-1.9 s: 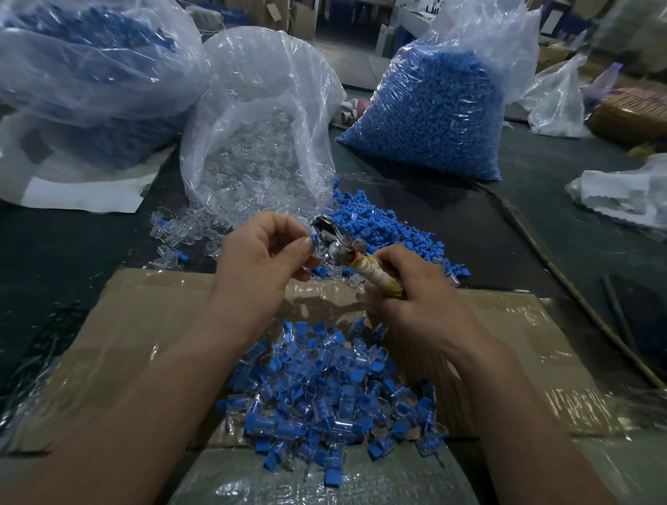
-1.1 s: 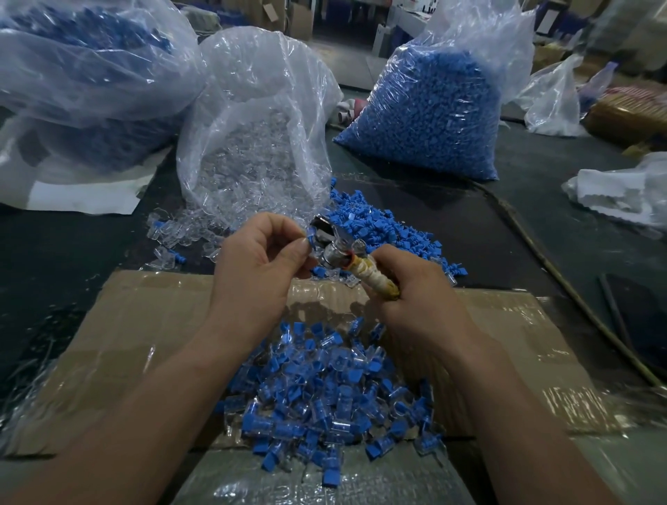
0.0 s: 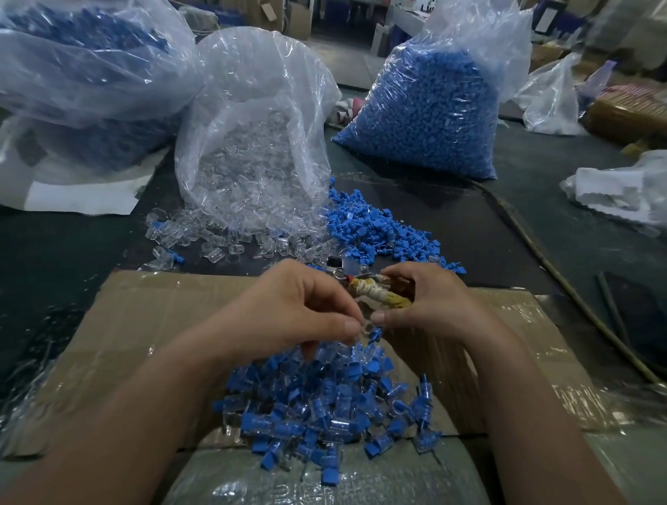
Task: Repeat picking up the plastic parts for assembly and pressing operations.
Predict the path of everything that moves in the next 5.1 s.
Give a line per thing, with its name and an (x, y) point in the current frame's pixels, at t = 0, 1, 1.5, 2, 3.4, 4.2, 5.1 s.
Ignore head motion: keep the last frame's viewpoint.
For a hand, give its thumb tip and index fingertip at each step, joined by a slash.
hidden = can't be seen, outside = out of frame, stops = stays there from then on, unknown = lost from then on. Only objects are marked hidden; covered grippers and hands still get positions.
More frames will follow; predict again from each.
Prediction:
pliers with taped handle: (384, 294) (413, 274) (386, 297) (382, 307) stops
clear plastic housing: hidden hidden hidden (306, 262) (333, 274) (336, 283) (327, 273)
blue plastic insert: hidden hidden hidden hidden (357, 255) (342, 277) (335, 275)
left hand: (362, 333)/(366, 332) (245, 263)/(250, 261) (256, 246)/(281, 239) (309, 273)/(316, 261) (320, 271)/(326, 269) (329, 262)/(321, 275) (325, 273)/(332, 263)
right hand: (361, 317)/(374, 274) (395, 294)/(420, 258) (372, 329)/(380, 278) (408, 250)/(405, 243) (355, 257)/(358, 253) (336, 266)/(347, 271) (337, 286)/(321, 251)

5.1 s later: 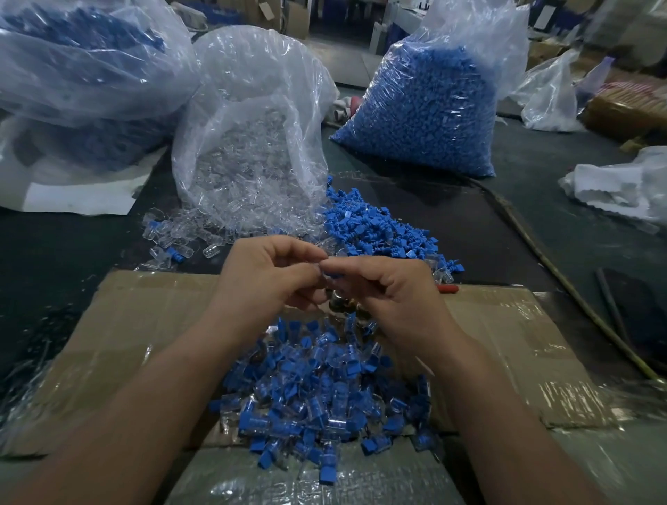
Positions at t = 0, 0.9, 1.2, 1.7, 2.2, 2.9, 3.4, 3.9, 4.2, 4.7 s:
pliers with taped handle: (379, 305) (379, 305) (379, 305) (379, 305) (379, 305) (379, 305) (379, 305) (385, 305) (380, 297) (377, 265)
clear plastic housing: (324, 272) (333, 276) (331, 271) (329, 272) (332, 273) (334, 278) (323, 276) (313, 263) (312, 262) (306, 244)
blue plastic insert: (332, 274) (341, 276) (340, 269) (334, 271) (339, 272) (339, 278) (328, 274) (319, 260) (316, 258) (310, 241)
left hand: (322, 272)/(330, 262) (332, 285)/(338, 273) (336, 282)/(337, 266) (330, 277)/(328, 268) (333, 285)/(332, 272) (336, 290)/(333, 278) (324, 278)/(323, 277) (313, 265)/(314, 263) (312, 263)/(313, 261) (303, 245)/(305, 244)
right hand: (335, 285)/(318, 250) (330, 285)/(326, 254) (329, 280)/(337, 257) (332, 278)/(326, 247) (330, 282)/(330, 250) (332, 283)/(332, 252) (340, 281)/(345, 255) (376, 340)/(375, 270) (383, 311)/(380, 283) (376, 289)/(373, 258)

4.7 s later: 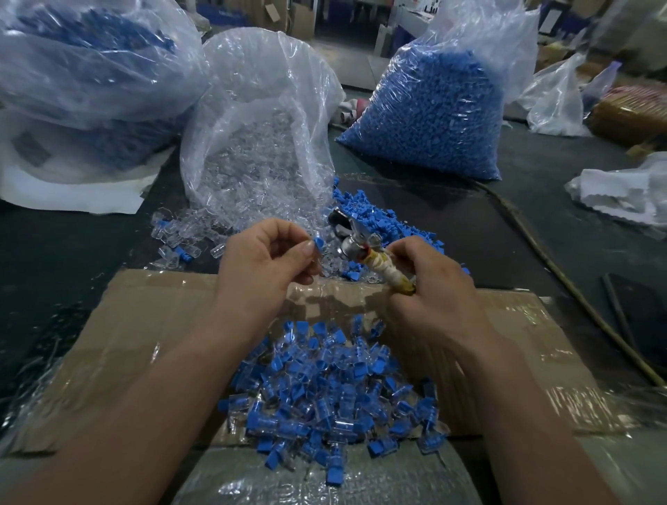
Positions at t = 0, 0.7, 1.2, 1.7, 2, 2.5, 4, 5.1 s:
pliers with taped handle: (386, 268) (378, 276) (374, 276) (392, 299) (390, 300) (395, 309) stops
clear plastic housing: (315, 246) (316, 243) (313, 245) (363, 346) hidden hidden hidden hidden
blue plastic insert: (319, 243) (321, 240) (316, 242) (368, 348) hidden hidden hidden hidden
clear plastic housing: hidden hidden hidden hidden hidden hidden (310, 258) (331, 268)
left hand: (312, 246)/(315, 245) (315, 244)/(318, 241) (309, 243)/(312, 242) (359, 344)/(361, 343) (292, 250)/(296, 245) (236, 252)/(245, 217) (312, 256)/(319, 259) (325, 271)/(325, 265)
right hand: (383, 291)/(381, 260) (364, 298)/(364, 276) (364, 297)/(359, 269) (377, 330)/(388, 289) (378, 331)/(383, 283) (382, 330)/(383, 273) (399, 265)/(377, 254) (369, 262)/(369, 236)

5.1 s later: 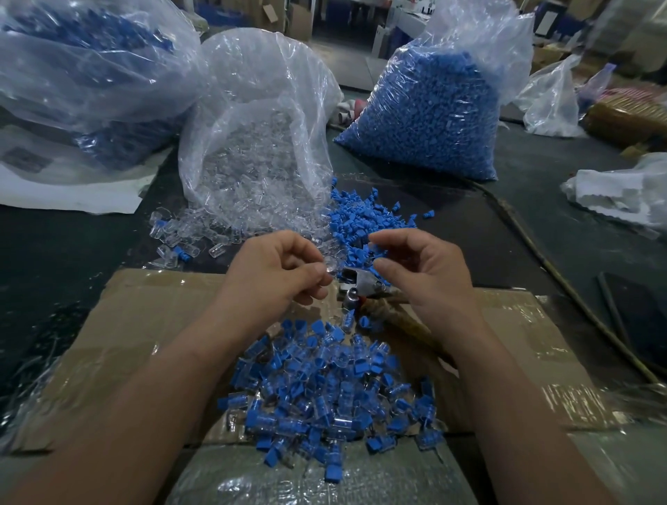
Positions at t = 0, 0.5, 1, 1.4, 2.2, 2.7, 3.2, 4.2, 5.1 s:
pliers with taped handle: (392, 310) (392, 310) (392, 310) (392, 310) (392, 310) (392, 310) (392, 310) (397, 290) (379, 278)
clear plastic housing: (329, 267) (334, 268) (335, 273) (338, 273) (339, 278) (340, 279) (322, 267) (316, 260) (319, 251)
blue plastic insert: (373, 250) (347, 266) (341, 271) (344, 272) (345, 276) (345, 279) (328, 264) (320, 256) (323, 247)
left hand: (324, 270)/(323, 264) (332, 273)/(331, 265) (338, 279)/(342, 267) (341, 284)/(342, 273) (338, 294)/(342, 280) (341, 291)/(341, 280) (322, 271)/(324, 267) (316, 263)/(318, 258) (319, 251)/(323, 245)
right hand: (367, 261)/(367, 235) (340, 274)/(344, 259) (332, 281)/(339, 264) (336, 284)/(342, 265) (339, 285)/(339, 255) (339, 284)/(336, 253) (384, 277)/(389, 258) (408, 305)/(394, 292) (362, 298)/(366, 273)

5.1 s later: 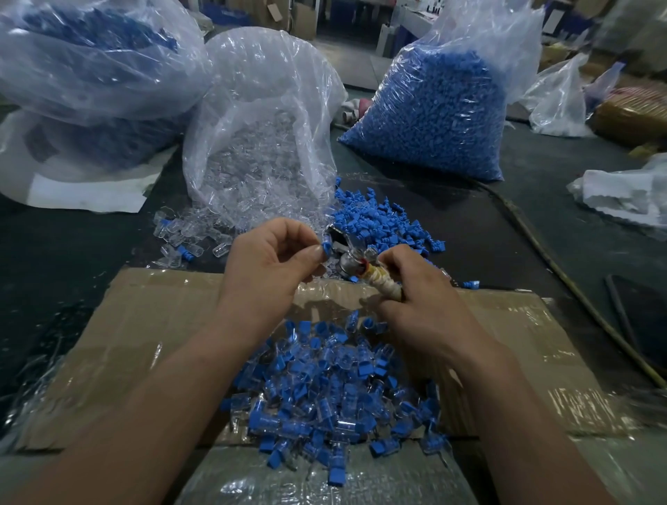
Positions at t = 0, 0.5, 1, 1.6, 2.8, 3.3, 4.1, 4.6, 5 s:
pliers with taped handle: (382, 279) (384, 282) (379, 283) (407, 284) (417, 287) (409, 287) (443, 299) stops
clear plastic housing: (322, 251) (326, 255) (323, 254) (339, 293) hidden hidden hidden hidden hidden
blue plastic insert: (326, 248) (329, 251) (326, 250) (342, 302) hidden hidden hidden hidden hidden
clear plastic housing: hidden hidden hidden hidden hidden hidden hidden (301, 264) (322, 271)
left hand: (322, 251)/(326, 246) (324, 258)/(329, 255) (320, 255)/(324, 255) (334, 304)/(338, 302) (297, 260)/(299, 243) (301, 270)/(305, 258) (288, 254)/(304, 234) (298, 262)/(312, 242) (320, 267)/(323, 271)
right hand: (365, 299)/(370, 273) (371, 299)/(380, 292) (373, 300)/(378, 297) (383, 306)/(395, 276) (388, 298)/(422, 268) (381, 288)/(413, 258) (334, 270)/(340, 260) (348, 258)/(351, 258) (340, 272)/(346, 279)

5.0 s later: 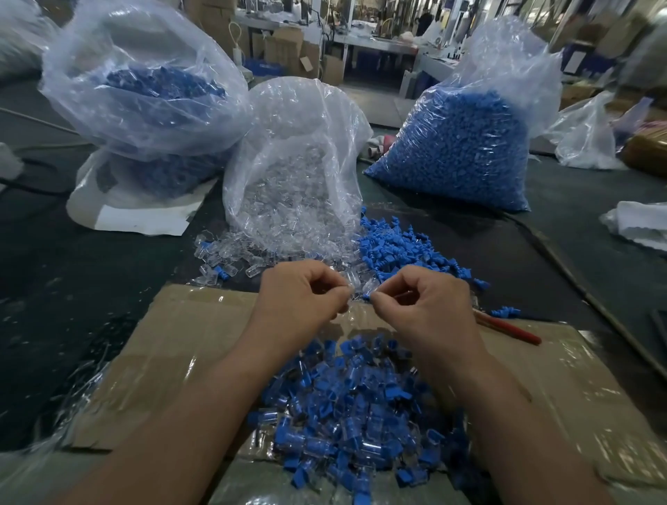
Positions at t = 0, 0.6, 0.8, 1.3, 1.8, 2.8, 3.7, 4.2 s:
pliers with taped handle: (477, 321) (477, 321) (477, 321) (477, 321) (477, 321) (477, 321) (477, 321) (454, 315)
blue plastic insert: hidden hidden hidden hidden (368, 279) (363, 287) (362, 293) (357, 284)
left hand: (347, 289)/(351, 293) (337, 298)/(339, 302) (335, 295)/(336, 297) (333, 292)/(332, 286) (341, 286)/(340, 284) (363, 297)/(363, 293) (361, 304)/(363, 299) (354, 290)/(350, 288)
right hand: (367, 294)/(372, 301) (373, 292)/(381, 298) (370, 292)/(364, 285) (364, 295)/(366, 288) (367, 288)/(358, 267) (353, 302)/(352, 281) (357, 300)/(352, 272) (429, 300)/(433, 281)

